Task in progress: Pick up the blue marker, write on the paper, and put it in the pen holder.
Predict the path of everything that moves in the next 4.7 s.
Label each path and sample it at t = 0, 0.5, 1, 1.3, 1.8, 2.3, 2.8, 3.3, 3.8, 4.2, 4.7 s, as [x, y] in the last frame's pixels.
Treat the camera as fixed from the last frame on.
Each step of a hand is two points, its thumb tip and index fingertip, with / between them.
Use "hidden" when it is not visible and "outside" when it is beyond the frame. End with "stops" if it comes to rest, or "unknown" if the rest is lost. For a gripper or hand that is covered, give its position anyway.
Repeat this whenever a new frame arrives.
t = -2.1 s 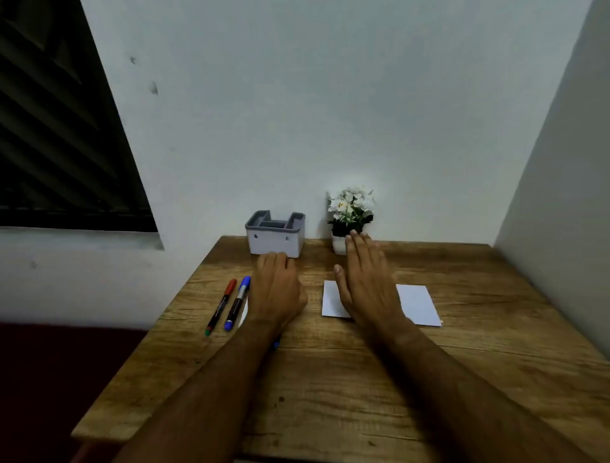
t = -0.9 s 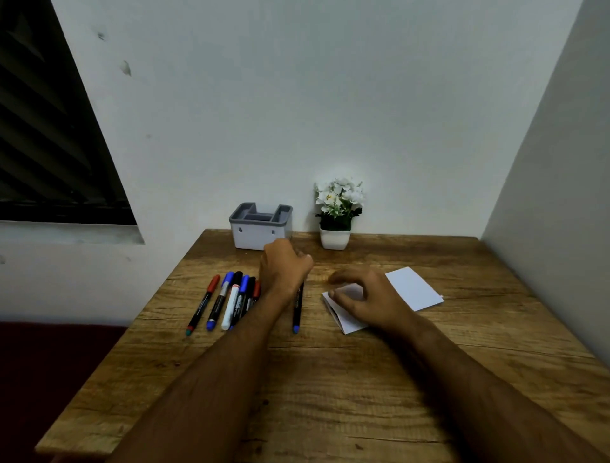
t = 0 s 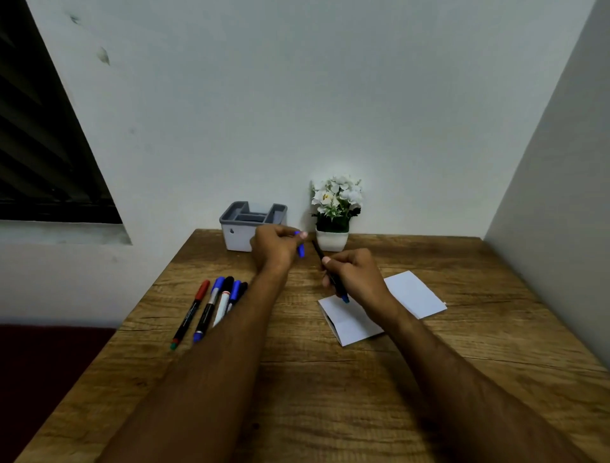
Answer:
blue marker: [331, 272] [344, 276] [371, 285] [383, 294] [386, 301] [390, 306] [371, 306] [373, 306] [374, 302] [377, 300] [378, 298]
blue marker cap: [300, 247] [314, 277] [308, 276] stops
left hand: [308, 233]/[299, 234] [321, 257]/[307, 269] [327, 306]/[330, 296] [331, 315]/[337, 300] [330, 310]/[343, 295] [333, 312]/[350, 290] [334, 311]/[351, 295] [333, 314]/[351, 297] [332, 314]/[351, 295] stops
right hand: [327, 256]/[322, 275] [344, 261]/[341, 247] [347, 279]/[346, 286] [360, 286]/[347, 286] [358, 302]/[346, 298] [360, 309]/[350, 302] [340, 315]/[337, 311] [343, 314]/[339, 314] [343, 311]/[340, 311] [348, 307]/[345, 308] [349, 307]/[346, 309]

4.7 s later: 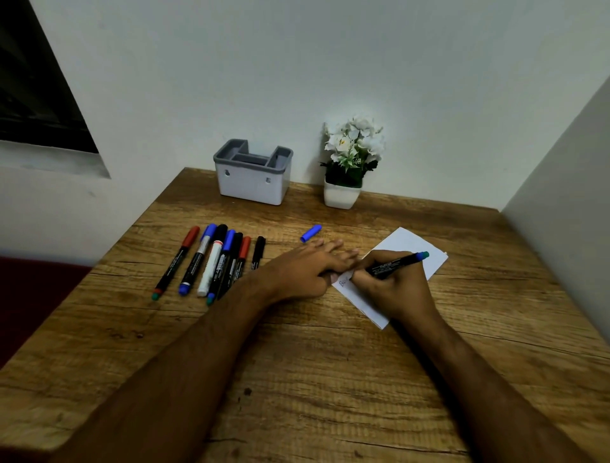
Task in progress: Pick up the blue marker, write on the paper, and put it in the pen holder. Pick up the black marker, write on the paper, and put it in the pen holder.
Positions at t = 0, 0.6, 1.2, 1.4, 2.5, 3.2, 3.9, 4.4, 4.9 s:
blue marker: [392, 264] [404, 255] [406, 254] [402, 253] [380, 255] [308, 178] [275, 146] [284, 160] [284, 160]
blue marker cap: [311, 233] [311, 233] [316, 224] [317, 221] [347, 238] [282, 148] [276, 128] [288, 147] [288, 147]
black marker cap: [259, 247] [259, 247] [259, 247] [259, 247] [259, 247] [259, 247] [259, 247] [259, 247] [276, 238]
left hand: [337, 275]/[360, 254] [338, 261]/[353, 243] [313, 233]/[319, 233] [317, 232]/[319, 222] [344, 244]/[346, 236] [291, 164]/[284, 146] [278, 136]/[271, 122] [265, 148]/[263, 138] [273, 232]/[268, 217]
right hand: [357, 271]/[354, 273] [371, 255]/[363, 258] [375, 251]/[368, 253] [372, 247]/[366, 246] [357, 244]/[365, 251] [315, 250]/[322, 222] [287, 250]/[297, 241] [285, 248]/[295, 241] [287, 259]/[296, 253]

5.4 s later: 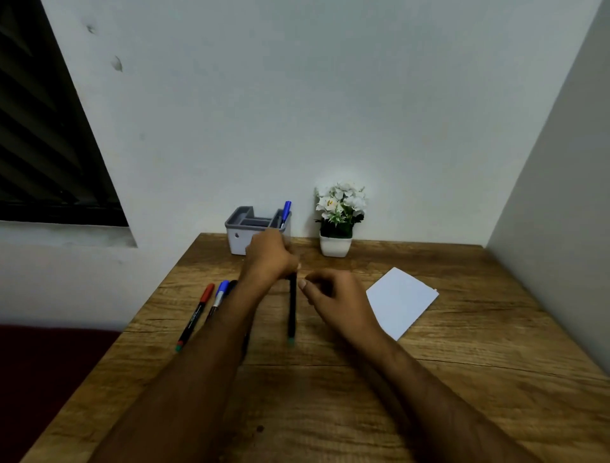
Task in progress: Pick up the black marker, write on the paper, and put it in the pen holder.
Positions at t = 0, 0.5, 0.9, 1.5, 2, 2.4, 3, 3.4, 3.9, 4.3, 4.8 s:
black marker: [293, 305] [334, 297] [364, 295] [390, 287] [393, 316] [387, 311] [381, 313] [383, 310] [385, 307] [385, 309] [390, 304]
black marker cap: [294, 278] [298, 248] [324, 273] [323, 283] stops
left hand: [295, 262]/[297, 257] [293, 243]/[298, 239] [338, 279]/[321, 278] [342, 308]/[345, 285] [342, 335]/[353, 298] stops
right hand: [299, 280]/[299, 282] [326, 274]/[320, 300] [355, 274]/[357, 263] [369, 289]/[367, 291] [369, 326]/[364, 320] [364, 321]/[357, 319] [361, 321]/[354, 320] [363, 317]/[357, 318] [367, 313]/[359, 318] [368, 315]/[361, 321] [373, 308]/[364, 314]

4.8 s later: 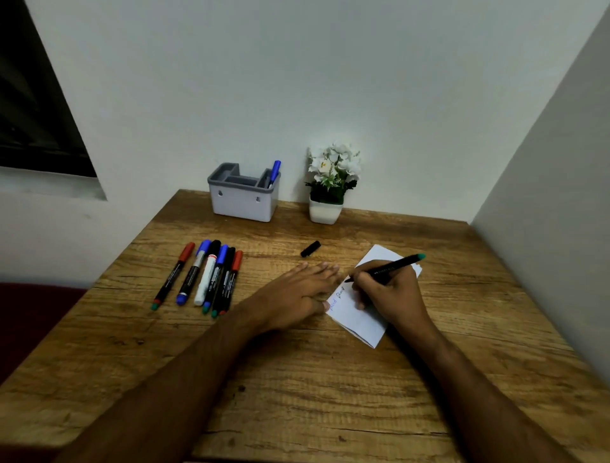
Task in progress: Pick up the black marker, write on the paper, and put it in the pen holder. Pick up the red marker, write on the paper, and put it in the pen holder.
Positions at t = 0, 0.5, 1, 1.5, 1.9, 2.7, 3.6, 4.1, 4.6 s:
black marker: [386, 268] [377, 241] [370, 240] [363, 251] [363, 245] [323, 233] [271, 153] [274, 176] [274, 176]
black marker cap: [310, 249] [317, 244] [317, 241] [318, 238] [326, 240] [297, 217] [275, 132] [278, 165] [278, 165]
red marker cap: [236, 261] [236, 261] [236, 261] [236, 261] [236, 261] [236, 261] [236, 261] [236, 261] [258, 248]
left hand: [328, 299]/[343, 267] [317, 244]/[317, 241] [311, 237]/[316, 239] [320, 233]/[313, 232] [326, 236]/[320, 234] [300, 225]/[295, 210] [276, 141]/[272, 129] [265, 169]/[260, 158] [246, 243]/[241, 231]
right hand: [362, 275]/[352, 280] [350, 241]/[346, 241] [344, 239]/[340, 237] [341, 243]/[335, 235] [338, 239]/[346, 241] [316, 238]/[316, 224] [278, 168]/[272, 162] [283, 193]/[281, 183] [284, 234]/[282, 226]

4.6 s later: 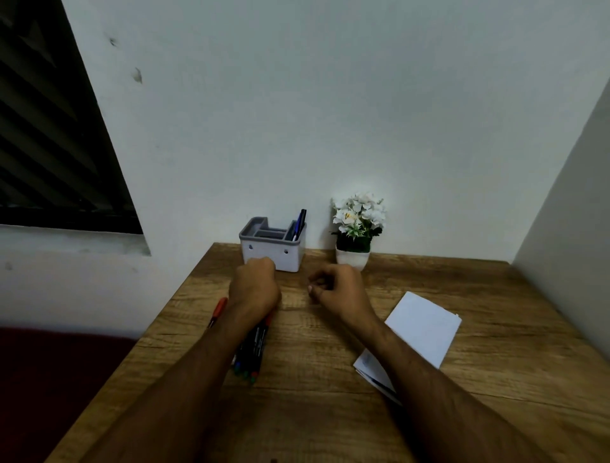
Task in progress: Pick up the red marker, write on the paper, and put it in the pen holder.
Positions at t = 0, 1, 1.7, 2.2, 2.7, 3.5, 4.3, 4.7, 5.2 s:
red marker: [260, 346] [345, 298] [382, 298] [406, 305] [431, 285] [419, 324] stops
red marker cap: [288, 302] [332, 274] [318, 266] [358, 297] [354, 302] stops
left hand: [276, 297]/[270, 285] [327, 259]/[325, 256] [314, 254]/[321, 257] [361, 298]/[348, 288] [371, 334]/[375, 313] [368, 346]/[377, 314] stops
right hand: [312, 287]/[310, 279] [330, 295]/[327, 303] [376, 290]/[367, 307] [387, 293]/[386, 282] [408, 288]/[402, 277] [394, 331]/[384, 327] [388, 331]/[383, 332] [389, 331]/[383, 331] [392, 327]/[386, 327]

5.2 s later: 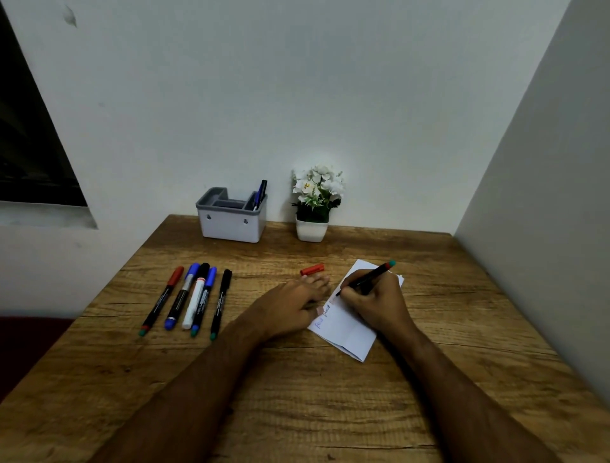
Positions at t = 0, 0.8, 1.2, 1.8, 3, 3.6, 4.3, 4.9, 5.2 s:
red marker: [367, 278] [374, 275] [377, 269] [372, 256] [344, 262] [330, 256] [238, 167] [255, 195] [255, 195]
red marker cap: [312, 269] [312, 269] [312, 269] hidden [300, 247] [302, 246] [231, 140] [258, 185] [258, 185]
left hand: [325, 304]/[334, 278] [325, 304]/[335, 279] [324, 294]/[331, 279] [310, 264]/[317, 266] [301, 247]/[299, 244] [306, 247]/[301, 243] [236, 155]/[227, 137] [246, 183]/[241, 171] [243, 212]/[241, 207]
right hand: [346, 289]/[341, 289] [352, 284]/[345, 286] [354, 275]/[348, 275] [348, 257]/[344, 253] [324, 254]/[331, 259] [310, 253]/[313, 255] [277, 247]/[277, 250] [278, 247]/[274, 246] [274, 255]/[270, 253]

